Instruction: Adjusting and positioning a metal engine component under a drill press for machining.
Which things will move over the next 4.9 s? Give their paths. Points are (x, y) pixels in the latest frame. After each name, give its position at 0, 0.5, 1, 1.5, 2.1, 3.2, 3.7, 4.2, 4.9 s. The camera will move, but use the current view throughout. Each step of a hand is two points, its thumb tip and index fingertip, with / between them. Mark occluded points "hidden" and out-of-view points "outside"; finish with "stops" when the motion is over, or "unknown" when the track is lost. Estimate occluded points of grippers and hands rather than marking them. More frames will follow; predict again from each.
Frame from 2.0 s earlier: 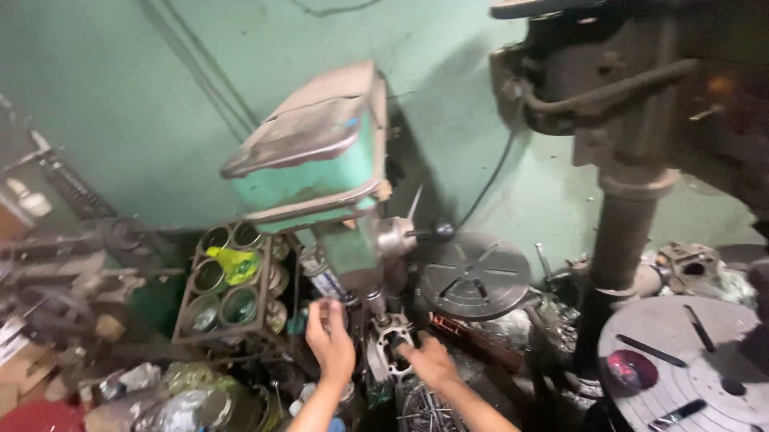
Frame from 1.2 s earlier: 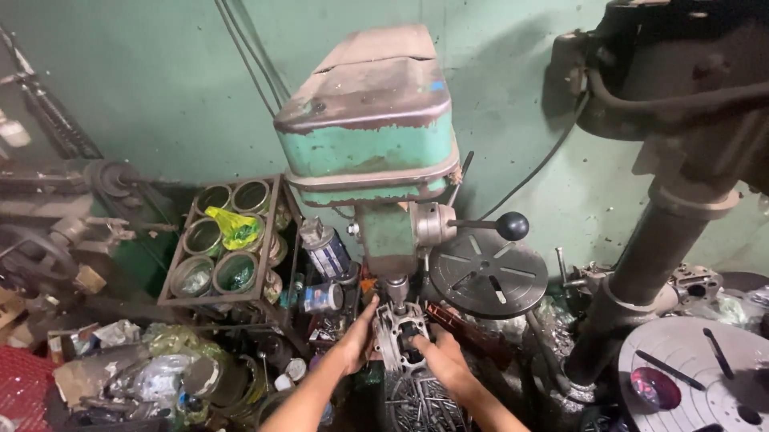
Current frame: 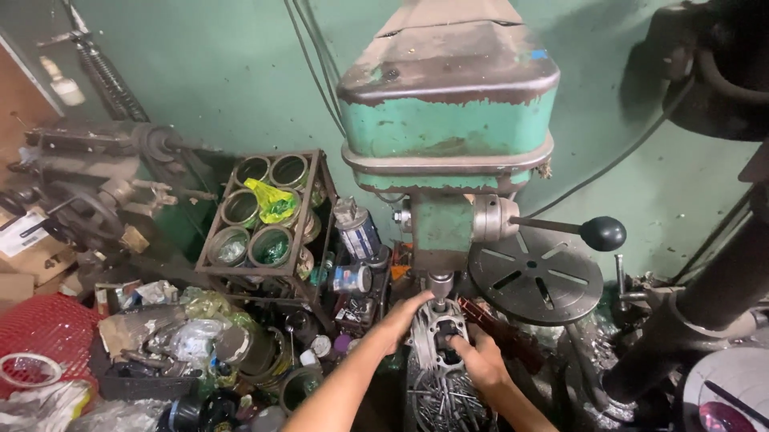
left hand: (434, 289)/(427, 301) (433, 288)/(424, 298) (432, 287)/(418, 297) (426, 293)/(431, 317) (432, 292)/(433, 312) (432, 291)/(435, 316) (431, 291)/(437, 316) (430, 290)/(427, 306) (430, 290)/(431, 313)
right hand: (449, 336)/(447, 330) (450, 334)/(448, 328) (450, 333)/(448, 325) (469, 318)/(464, 331) (473, 310)/(475, 328) (473, 309)/(476, 324) (474, 308)/(479, 322) (474, 310)/(485, 334) (473, 309)/(481, 329)

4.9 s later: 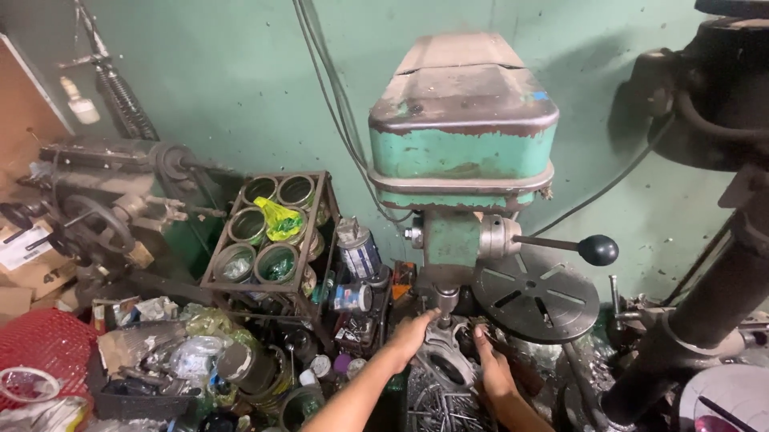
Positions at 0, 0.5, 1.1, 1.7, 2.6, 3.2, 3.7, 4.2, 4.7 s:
metal engine cylinder head: (447, 350) (446, 349) (447, 350) (447, 351) (444, 350) (472, 345) (444, 351) stops
left hand: (436, 307)/(436, 330) (437, 307)/(439, 326) (438, 306)/(443, 331) (438, 304)/(441, 331) (436, 305)/(430, 323) (500, 357)/(479, 348) outside outside outside
right hand: (478, 326)/(484, 347) (478, 326)/(479, 347) (478, 325)/(484, 348) (479, 323)/(487, 350) (479, 326)/(484, 351) (467, 340)/(467, 353) (479, 334)/(482, 351) (482, 334)/(492, 361) (485, 335)/(493, 364)

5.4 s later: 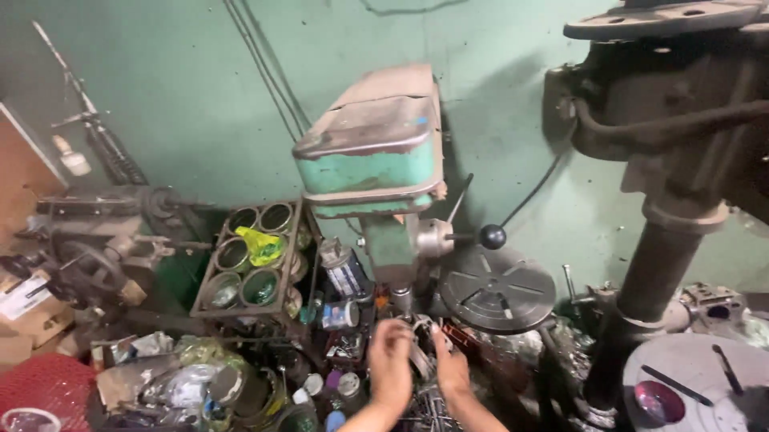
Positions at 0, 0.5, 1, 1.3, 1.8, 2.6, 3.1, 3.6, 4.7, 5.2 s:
left hand: (408, 335)/(409, 327) (375, 320)/(406, 334) (378, 314)/(389, 327) (387, 302)/(388, 318) (399, 307)/(394, 326) (397, 307)/(402, 331) (397, 307)/(400, 332) (396, 305)/(390, 324) (395, 307)/(394, 327) (396, 306)/(398, 326)
right hand: (435, 328)/(441, 348) (434, 326)/(449, 343) (433, 321)/(452, 349) (435, 323)/(446, 355) (435, 325)/(450, 354) (433, 323)/(450, 352) (436, 320)/(443, 340) stops

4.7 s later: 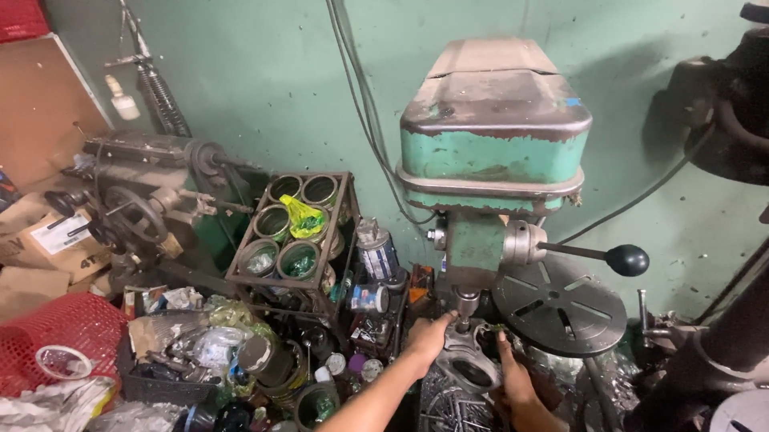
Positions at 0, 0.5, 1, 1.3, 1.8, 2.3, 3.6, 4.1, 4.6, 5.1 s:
right hand: (502, 331)/(495, 357) (502, 331)/(497, 364) (503, 332)/(503, 363) (504, 329)/(502, 356) (503, 330)/(498, 372) (503, 331)/(498, 363) (503, 330)/(493, 362) (504, 327)/(502, 363) (504, 328)/(492, 357) (505, 327)/(501, 360)

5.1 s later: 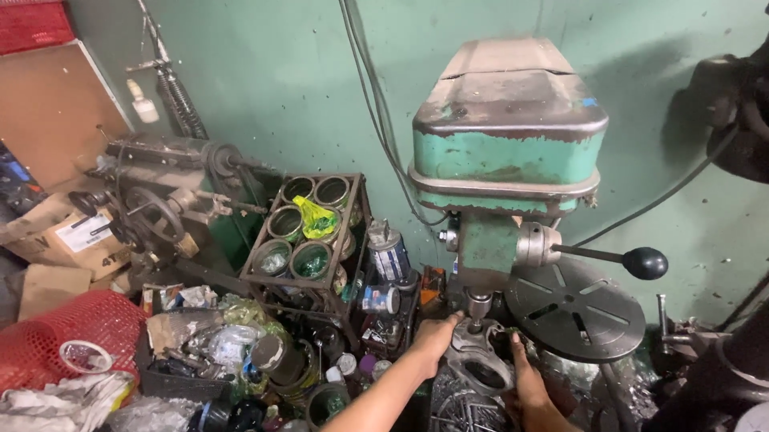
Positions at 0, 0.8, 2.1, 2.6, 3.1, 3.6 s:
left hand: (461, 312)/(454, 328) (465, 312)/(458, 327) (466, 312)/(459, 334) (462, 312)/(452, 332) (462, 312)/(466, 338) (463, 311)/(465, 337)

